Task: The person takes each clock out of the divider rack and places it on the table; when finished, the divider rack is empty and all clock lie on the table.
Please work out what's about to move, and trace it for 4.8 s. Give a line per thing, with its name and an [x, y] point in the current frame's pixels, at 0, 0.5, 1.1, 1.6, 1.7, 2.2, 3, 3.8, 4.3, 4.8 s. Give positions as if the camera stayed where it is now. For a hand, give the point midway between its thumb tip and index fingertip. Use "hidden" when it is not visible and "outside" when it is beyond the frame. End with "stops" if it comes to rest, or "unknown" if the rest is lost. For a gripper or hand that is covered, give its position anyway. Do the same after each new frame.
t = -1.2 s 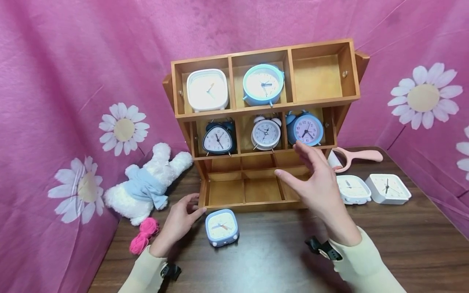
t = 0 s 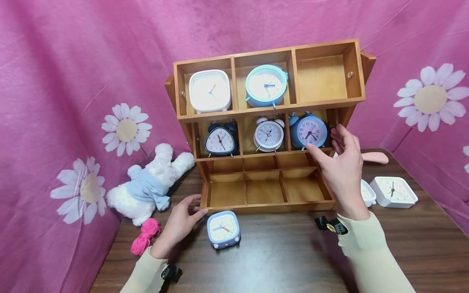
light blue twin-bell alarm clock: [309, 132] [309, 132] [310, 131] [310, 131] [310, 131] [310, 132] [316, 132] [315, 142] [307, 159] [295, 181]
right hand: [330, 134] [328, 133] [323, 133] [320, 133] [320, 134] [319, 134] [326, 132] [326, 142] [315, 160] [304, 183]

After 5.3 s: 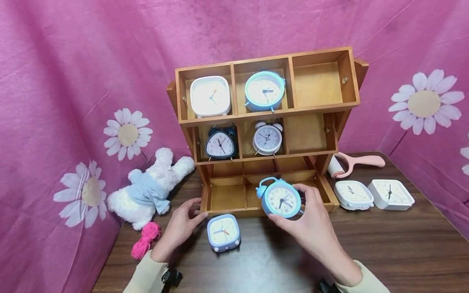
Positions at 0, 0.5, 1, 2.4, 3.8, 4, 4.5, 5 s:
light blue twin-bell alarm clock: [281, 200] [270, 221] [265, 232] [258, 235] stops
right hand: [288, 203] [275, 225] [270, 237] [265, 240] [272, 215] [274, 206] [279, 186] [281, 162]

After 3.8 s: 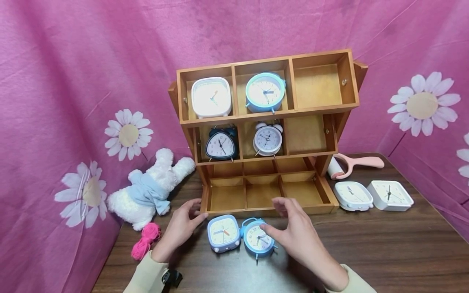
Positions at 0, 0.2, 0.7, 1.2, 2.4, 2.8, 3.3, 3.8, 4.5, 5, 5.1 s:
right hand: [272, 216] [275, 207] [279, 186] [282, 163] [277, 148] [277, 145] [277, 145] [275, 143] [269, 141] stops

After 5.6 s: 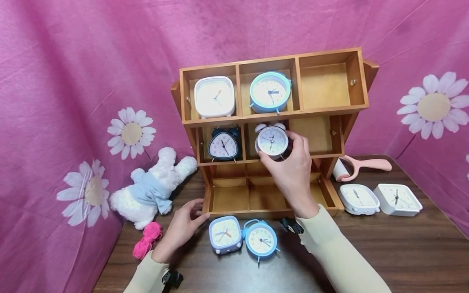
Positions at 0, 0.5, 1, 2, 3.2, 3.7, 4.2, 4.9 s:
white twin-bell alarm clock: [272, 141] [280, 148] [295, 158] [310, 193] [302, 240] [299, 242] stops
right hand: [278, 143] [288, 151] [302, 160] [317, 197] [307, 243] [304, 245] [302, 245] [301, 241]

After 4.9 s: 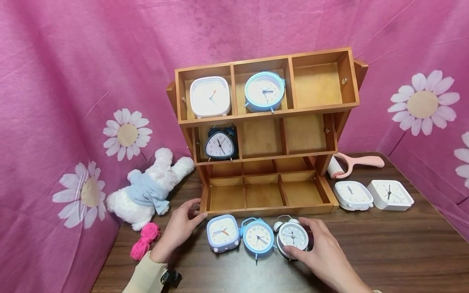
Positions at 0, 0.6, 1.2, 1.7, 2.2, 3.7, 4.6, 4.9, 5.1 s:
right hand: [297, 237] [287, 224] [270, 204] [252, 187] [237, 166] [220, 146] [217, 146] stops

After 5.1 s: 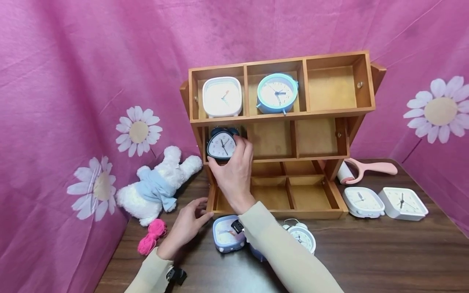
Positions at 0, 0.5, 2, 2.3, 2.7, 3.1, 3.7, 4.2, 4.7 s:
dark teal triangular alarm clock: [222, 145] [228, 147] [284, 177] [294, 186] [309, 196] [325, 210] [340, 228] [341, 236] [338, 240]
right hand: [225, 146] [230, 148] [287, 180] [298, 189] [313, 199] [330, 214] [347, 233] [348, 241] [343, 244]

